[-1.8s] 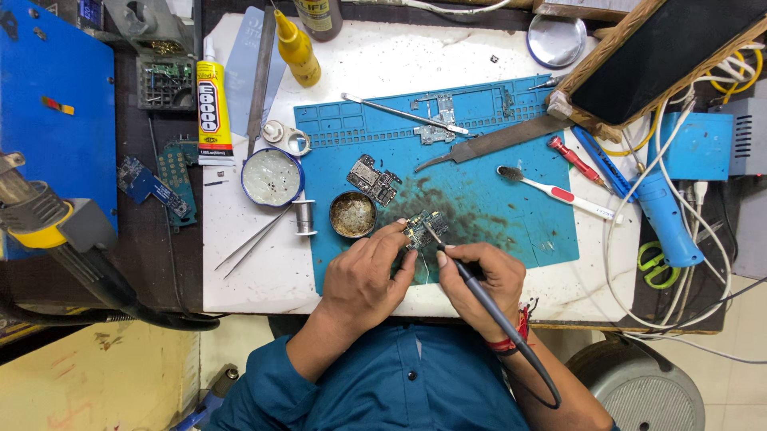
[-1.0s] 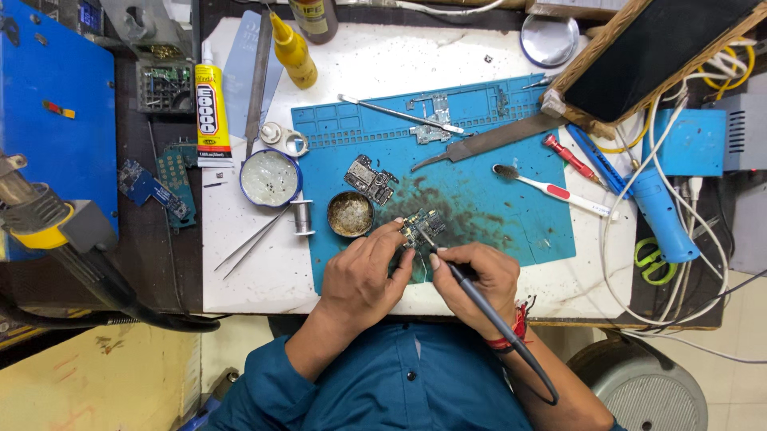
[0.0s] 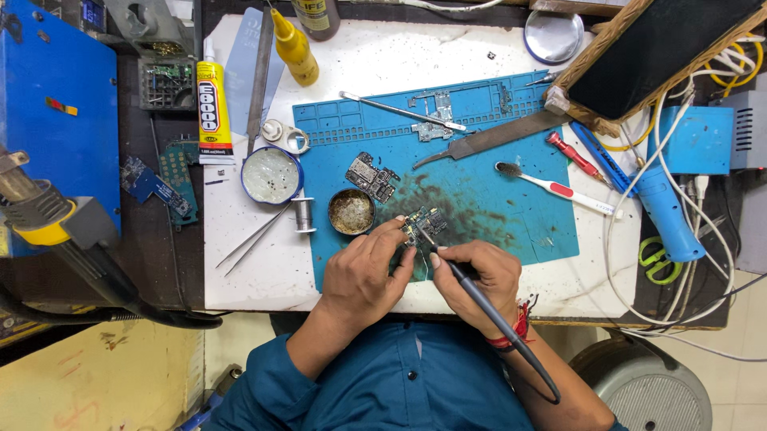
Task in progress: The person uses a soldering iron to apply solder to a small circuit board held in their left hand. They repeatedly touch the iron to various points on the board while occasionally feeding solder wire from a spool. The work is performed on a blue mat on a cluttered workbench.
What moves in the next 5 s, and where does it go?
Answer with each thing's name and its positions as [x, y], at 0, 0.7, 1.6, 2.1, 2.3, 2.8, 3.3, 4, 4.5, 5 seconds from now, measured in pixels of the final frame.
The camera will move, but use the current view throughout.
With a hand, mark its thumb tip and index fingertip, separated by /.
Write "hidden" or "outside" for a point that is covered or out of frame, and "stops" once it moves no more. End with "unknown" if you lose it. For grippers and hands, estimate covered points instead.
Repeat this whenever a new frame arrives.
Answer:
left hand: [411, 253]/[400, 236] [410, 252]/[400, 237] [410, 252]/[400, 237] [410, 254]/[399, 237] [409, 254]/[399, 237] [420, 259]/[398, 237] [401, 274]/[395, 240] [410, 261]/[409, 243] stops

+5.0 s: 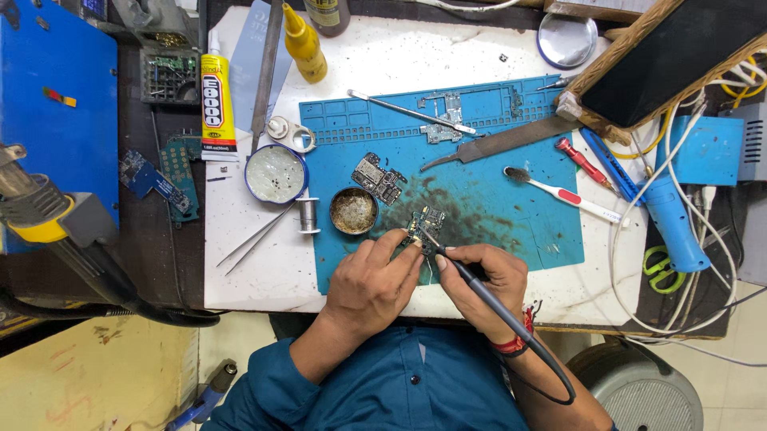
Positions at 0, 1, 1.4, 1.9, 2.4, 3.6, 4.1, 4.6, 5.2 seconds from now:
left hand: [419, 263]/[417, 243] [420, 263]/[417, 244] [419, 263]/[416, 244] [420, 262]/[417, 244] [419, 262]/[417, 243] [419, 261]/[416, 242] [419, 261]/[416, 242] [417, 262]/[415, 245] [367, 261]/[354, 261]

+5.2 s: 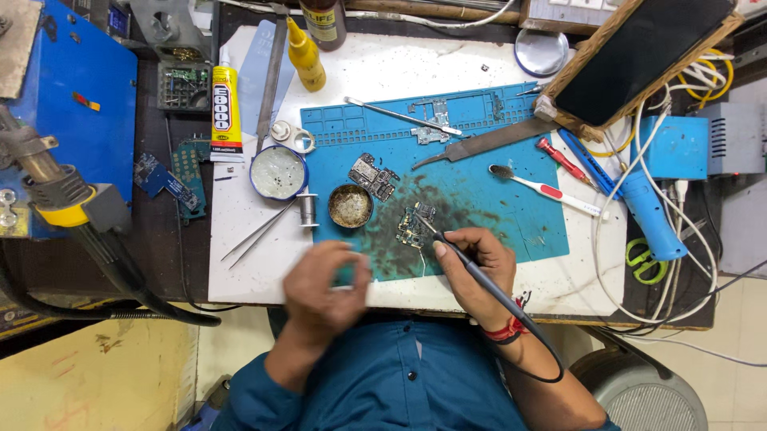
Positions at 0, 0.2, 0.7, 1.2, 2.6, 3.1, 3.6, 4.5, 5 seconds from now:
grey soldering iron: [478, 277] [478, 277] [479, 275] [475, 288] [470, 283] [461, 262] [459, 263] [468, 288] [467, 286]
solder wire spool: [308, 210] [308, 210] [308, 215] [382, 254] [396, 280] [397, 241] stops
left hand: [363, 252]/[351, 251] [315, 228]/[284, 221] [313, 226]/[293, 206] [381, 267]/[373, 244] [404, 286]/[403, 266] [398, 249]/[397, 222] [393, 243]/[393, 225] stops
right hand: [442, 247]/[448, 238] [439, 248]/[446, 237] [444, 247]/[451, 233] [431, 264]/[448, 232] [431, 269]/[448, 251] [437, 244]/[445, 208] [425, 247]/[448, 209] [432, 260]/[440, 252] [431, 259]/[439, 252]

